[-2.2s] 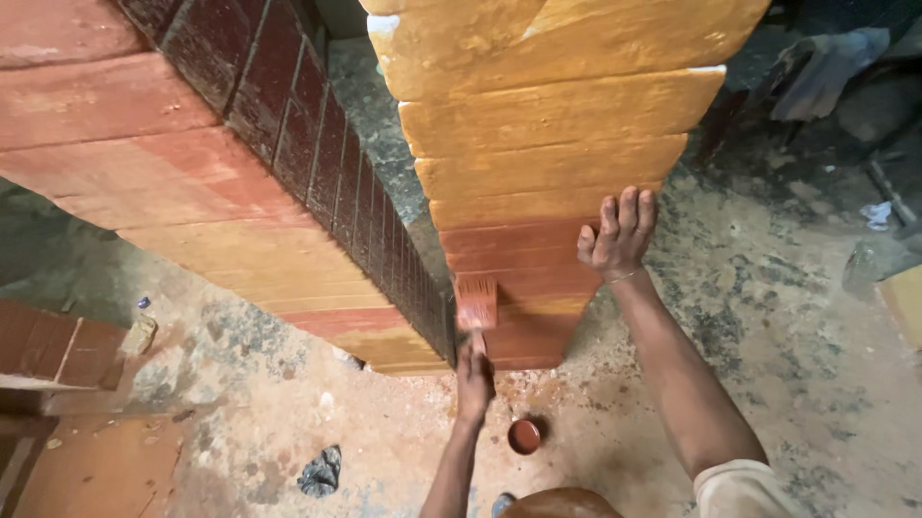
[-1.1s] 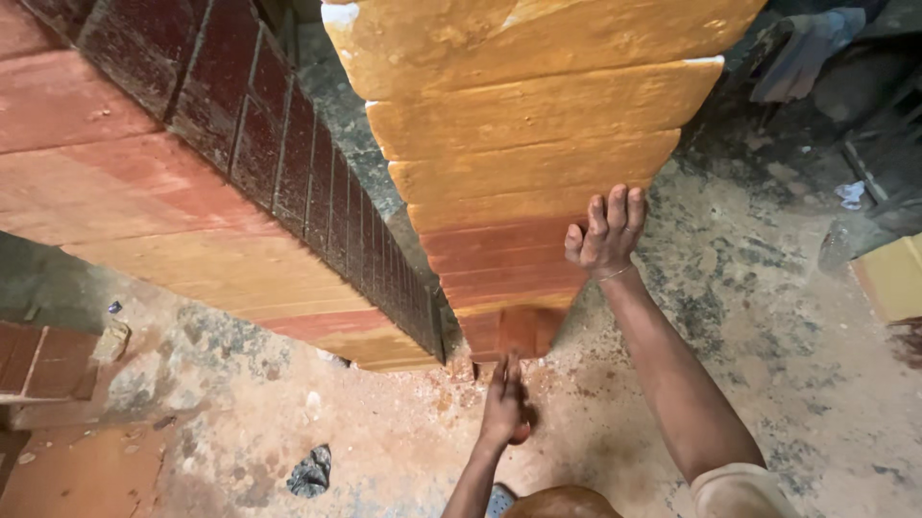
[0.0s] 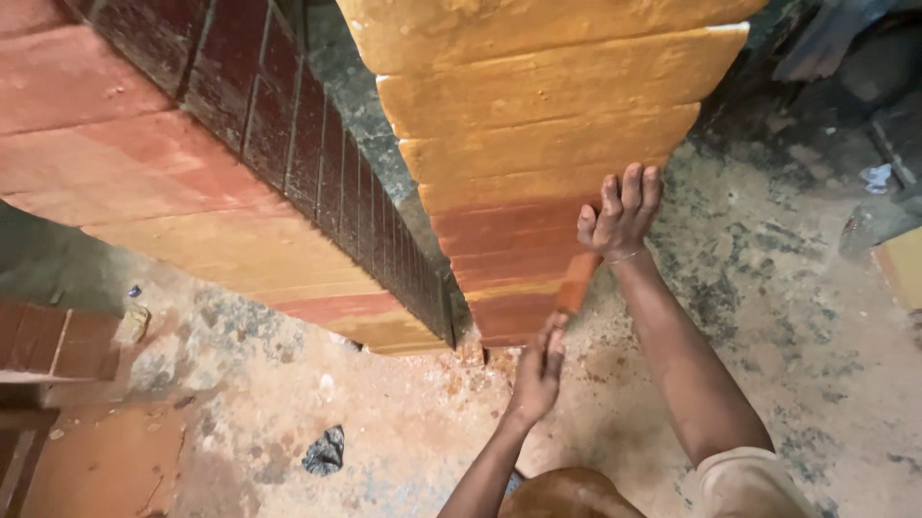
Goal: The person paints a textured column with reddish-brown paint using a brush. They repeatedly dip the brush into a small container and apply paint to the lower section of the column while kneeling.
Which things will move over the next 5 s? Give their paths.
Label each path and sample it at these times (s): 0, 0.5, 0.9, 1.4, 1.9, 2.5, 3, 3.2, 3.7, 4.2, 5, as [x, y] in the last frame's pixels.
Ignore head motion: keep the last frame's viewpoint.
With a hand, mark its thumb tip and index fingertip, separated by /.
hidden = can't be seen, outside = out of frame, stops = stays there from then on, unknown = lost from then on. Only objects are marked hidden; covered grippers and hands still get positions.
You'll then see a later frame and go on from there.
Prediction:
wide paintbrush: [571, 296] [456, 301] [562, 306] [434, 307] [520, 287] [540, 272] [389, 290] [482, 267] [408, 282] [500, 254] [464, 251]
left hand: [558, 348]/[555, 318] [474, 336]/[456, 318] [553, 334]/[546, 323] [447, 336]/[439, 321] [515, 325]/[518, 305] [546, 329]/[534, 299] [416, 330]/[390, 308] [505, 318]/[490, 288] [437, 326]/[418, 299] [521, 314]/[501, 282] [496, 311]/[478, 276]

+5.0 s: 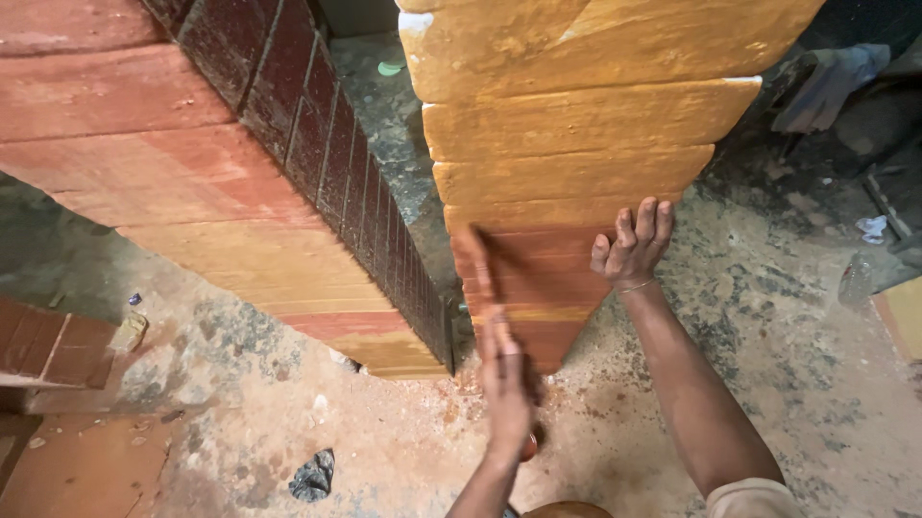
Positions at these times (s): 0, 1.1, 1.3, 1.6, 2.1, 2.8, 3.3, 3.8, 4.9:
wide paintbrush: [483, 279] [595, 262] [603, 268] [424, 270] [613, 264] [458, 263] [528, 258] [487, 263] [488, 313]
left hand: [513, 341]/[495, 305] [577, 327]/[561, 282] [583, 331]/[588, 291] [444, 329]/[432, 291] [575, 331]/[568, 288] [477, 329]/[451, 296] [533, 330]/[525, 290] [494, 332]/[483, 294] [493, 357]/[481, 334]
right hand: [604, 238]/[626, 207] [601, 217]/[624, 204] [608, 217]/[624, 199] [604, 235]/[624, 204] stops

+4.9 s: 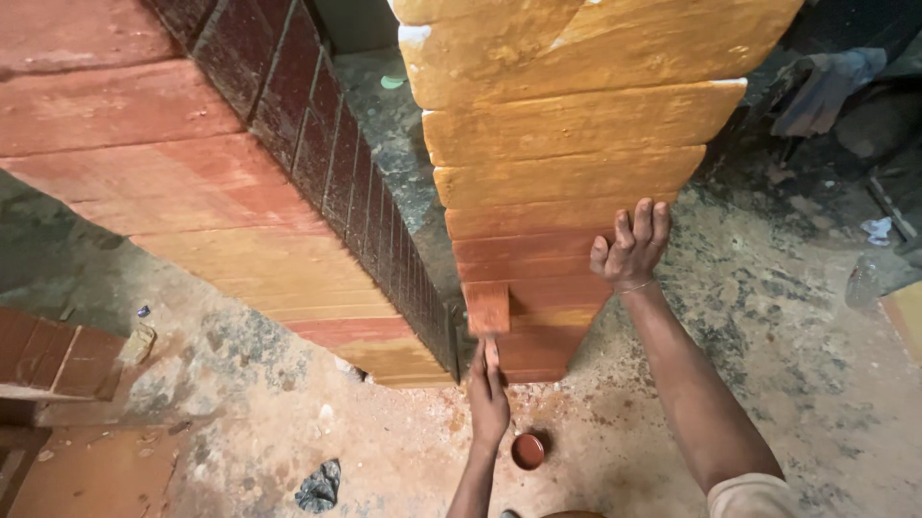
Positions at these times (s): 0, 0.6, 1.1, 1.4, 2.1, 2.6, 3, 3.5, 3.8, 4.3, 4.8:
wide paintbrush: [488, 318] [516, 274] [530, 350] [545, 301] [537, 360] [536, 270] [514, 334] [491, 294] [481, 289] [488, 324] [489, 287]
left hand: [493, 362]/[481, 339] [510, 352]/[498, 311] [534, 384]/[527, 365] [542, 352]/[536, 321] [539, 388]/[532, 371] [530, 357]/[521, 316] [513, 380]/[508, 358] [485, 364]/[478, 331] [476, 348]/[470, 321] [487, 366]/[481, 342] [485, 341]/[475, 312]

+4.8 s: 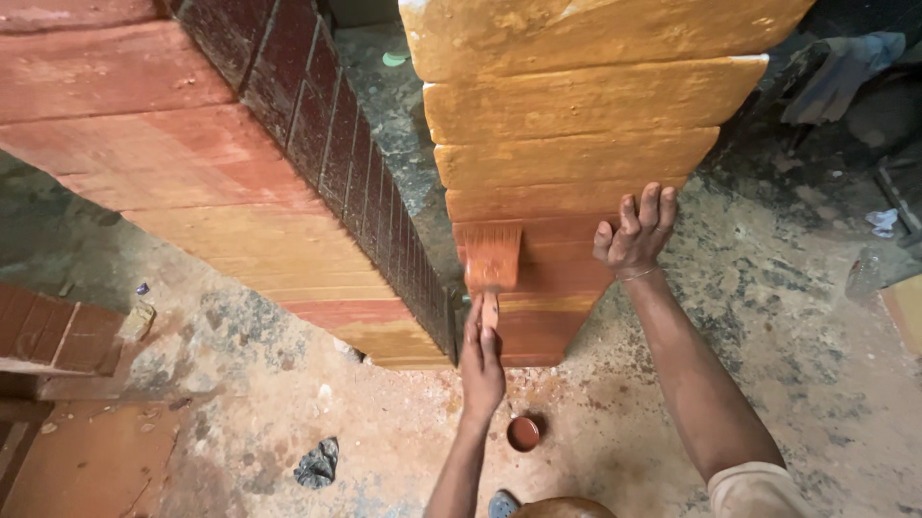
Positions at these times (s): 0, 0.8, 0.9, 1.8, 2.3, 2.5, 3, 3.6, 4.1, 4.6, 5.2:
wide paintbrush: [491, 272] [474, 253] [470, 252] [506, 251] [515, 329] [526, 309] [559, 268] [525, 279] [506, 305] [480, 287] [487, 334]
left hand: [487, 326]/[477, 297] [472, 339]/[461, 299] [469, 330]/[459, 293] [495, 340]/[485, 296] [514, 371]/[507, 348] [525, 359]/[514, 329] [547, 329]/[537, 292] [520, 352]/[514, 311] [507, 366]/[494, 331] [475, 352]/[466, 318] [487, 377]/[480, 354]

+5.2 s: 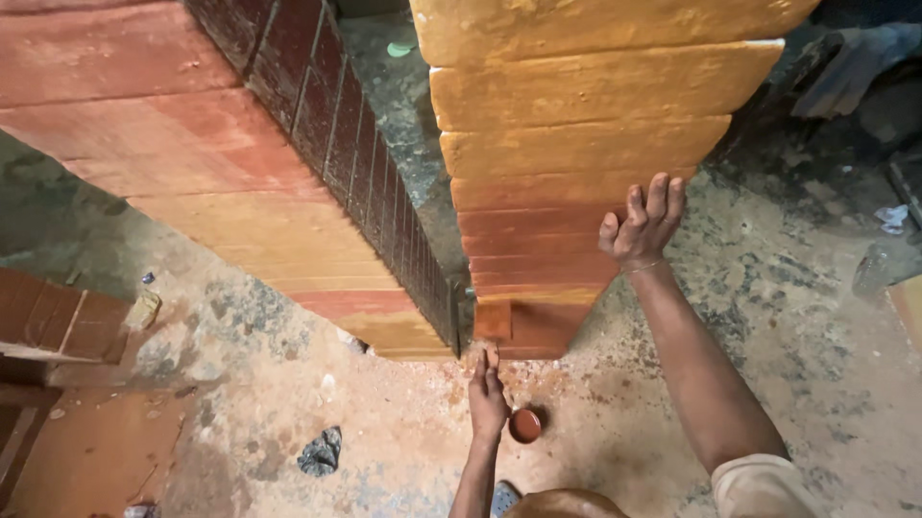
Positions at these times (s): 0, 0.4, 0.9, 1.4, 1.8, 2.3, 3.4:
wide paintbrush: [491, 328] [499, 269] [515, 315] [531, 257] [538, 293] [548, 264] [530, 258]
left hand: [491, 371]/[484, 349] [493, 347]/[482, 310] [516, 364]/[508, 340] [524, 346]/[511, 304] [541, 348]/[530, 321] [537, 349]/[526, 305] [522, 346]/[516, 305]

